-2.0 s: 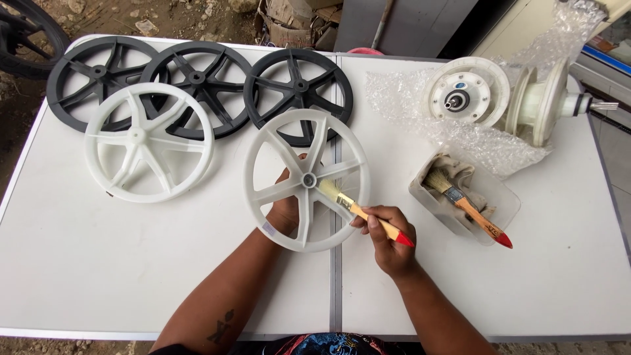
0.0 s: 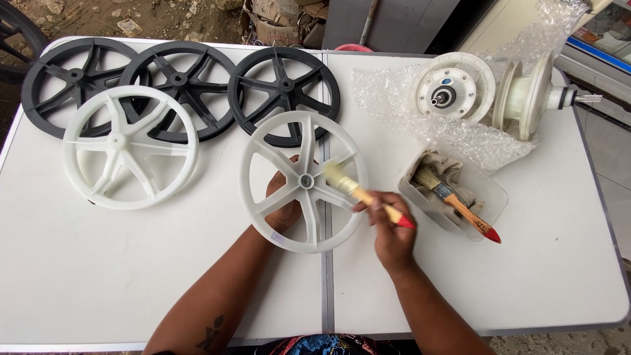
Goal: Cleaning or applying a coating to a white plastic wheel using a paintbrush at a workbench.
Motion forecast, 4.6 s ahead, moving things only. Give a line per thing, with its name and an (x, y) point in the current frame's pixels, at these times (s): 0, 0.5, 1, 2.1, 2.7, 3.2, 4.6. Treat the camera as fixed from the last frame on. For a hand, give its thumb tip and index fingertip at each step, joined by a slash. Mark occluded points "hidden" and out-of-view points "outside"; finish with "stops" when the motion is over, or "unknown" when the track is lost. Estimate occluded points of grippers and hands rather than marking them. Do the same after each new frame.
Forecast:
red-tipped paintbrush with gold ferrule: (369, 199) (370, 204) (382, 197) (383, 202) (346, 216) (355, 213) (359, 211)
right hand: (376, 204)/(369, 198) (381, 206)/(372, 201) (384, 205)/(377, 200) (392, 210)/(381, 201) (348, 222)/(343, 214) (362, 219)/(354, 210) (364, 216)/(353, 212)

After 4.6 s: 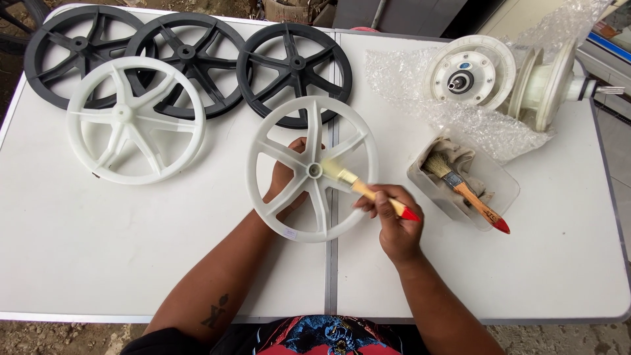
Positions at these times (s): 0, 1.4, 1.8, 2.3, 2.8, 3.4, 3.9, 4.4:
red-tipped paintbrush with gold ferrule: (371, 192) (365, 191) (367, 193) (367, 190) (381, 187) (396, 176) stops
right hand: (377, 197)/(365, 193) (372, 196)/(364, 188) (373, 199)/(364, 190) (378, 197)/(368, 188) (388, 196)/(378, 187) (402, 183)/(397, 175) (389, 182)/(388, 172) (391, 180)/(389, 172)

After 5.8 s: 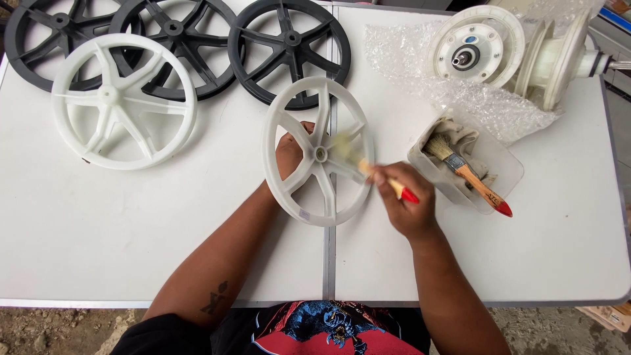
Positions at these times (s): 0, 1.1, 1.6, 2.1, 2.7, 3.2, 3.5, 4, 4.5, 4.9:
white plastic spoked wheel: (319, 154) (300, 147) (327, 179) (323, 166) (350, 152) (340, 148) (316, 119) (309, 112) (324, 130) (315, 126)
red-tipped paintbrush with gold ferrule: (375, 172) (413, 154) (423, 162) (397, 155) (418, 148) (422, 145) (420, 159) (352, 199) (340, 216) (369, 202)
left hand: (316, 127)/(324, 130) (293, 125)/(307, 122) (320, 134)/(315, 122) (367, 180)/(363, 188) (266, 112)/(296, 129) (274, 131)/(265, 151) (253, 135)/(247, 154) (260, 146)/(279, 172) (243, 156)/(274, 184) (259, 185)/(284, 206)
right hand: (374, 176)/(369, 172) (424, 172)/(418, 147) (433, 182)/(423, 163) (398, 155)/(392, 149) (425, 152)/(424, 147) (439, 151)/(429, 136) (432, 189)/(432, 155) (357, 233)/(347, 201) (358, 240)/(340, 212) (380, 215)/(374, 203)

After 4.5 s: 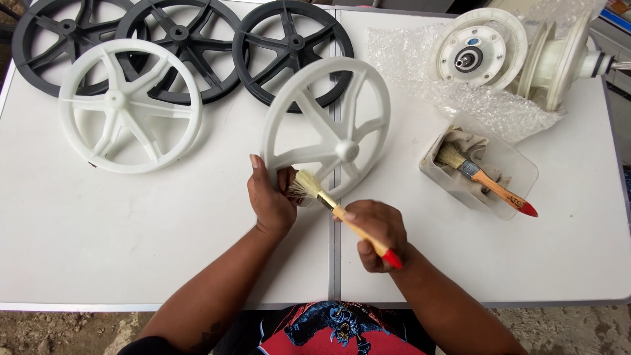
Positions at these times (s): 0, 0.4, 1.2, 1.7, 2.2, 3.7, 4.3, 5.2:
white plastic spoked wheel: (330, 133) (321, 129) (318, 123) (306, 117) (315, 121) (320, 133) stops
red-tipped paintbrush with gold ferrule: (348, 219) (377, 204) (383, 183) (368, 209) (340, 207) (354, 200) (342, 214) (380, 187)
left hand: (250, 159)/(281, 188) (266, 188)/(291, 209) (274, 188)/(294, 207) (245, 171)/(279, 192) (230, 142)/(259, 174) (244, 128)/(255, 170) (245, 127)/(257, 170) (241, 127)/(264, 165)
right hand: (366, 242)/(348, 215) (387, 217)/(381, 206) (393, 196)/(386, 181) (401, 224)/(375, 207) (357, 217)/(345, 204) (362, 213)/(353, 200) (355, 224)/(344, 212) (387, 193)/(379, 186)

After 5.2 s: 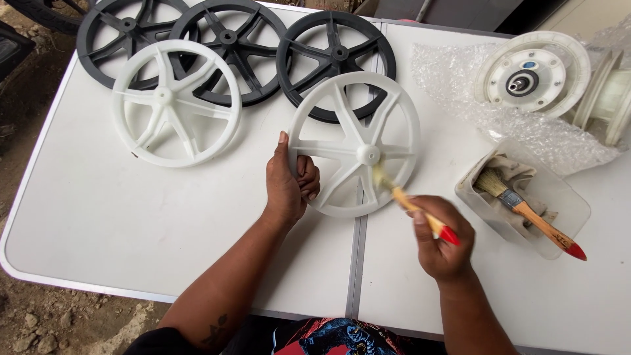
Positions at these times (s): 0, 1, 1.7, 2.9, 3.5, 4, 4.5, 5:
red-tipped paintbrush with gold ferrule: (414, 207) (425, 208) (446, 213) (431, 222) (447, 204) (447, 188) (426, 184) (454, 185)
right hand: (422, 214)/(412, 205) (435, 212)/(421, 208) (457, 219)/(441, 207) (442, 227)/(428, 219) (461, 222)/(456, 203) (451, 197)/(444, 185) (438, 193)/(433, 183) (466, 192)/(455, 181)

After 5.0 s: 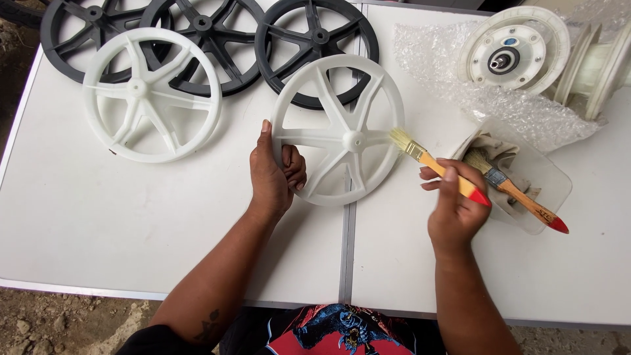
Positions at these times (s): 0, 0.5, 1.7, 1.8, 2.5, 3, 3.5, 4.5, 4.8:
white plastic spoked wheel: (342, 133) (348, 136) (348, 138) (347, 138) (348, 138) (346, 140) (348, 139) (362, 146) (362, 147)
red-tipped paintbrush with gold ferrule: (440, 168) (439, 169) (448, 177) (423, 175) (432, 171) (417, 177) (442, 182) (438, 166) (443, 175)
left hand: (263, 123)/(283, 164) (267, 124)/(286, 166) (267, 123)/(287, 167) (267, 124)/(286, 166) (268, 123)/(287, 166) (268, 124)/(288, 167) (268, 125)/(286, 168) (282, 136)/(298, 179) (282, 138)/(297, 180)
right hand: (451, 174)/(440, 164) (454, 176)/(439, 164) (464, 186)/(453, 168) (442, 178)/(431, 164) (442, 181)/(425, 168) (419, 183)/(409, 175) (443, 198)/(434, 175) (439, 186)/(432, 165) (453, 190)/(440, 170)

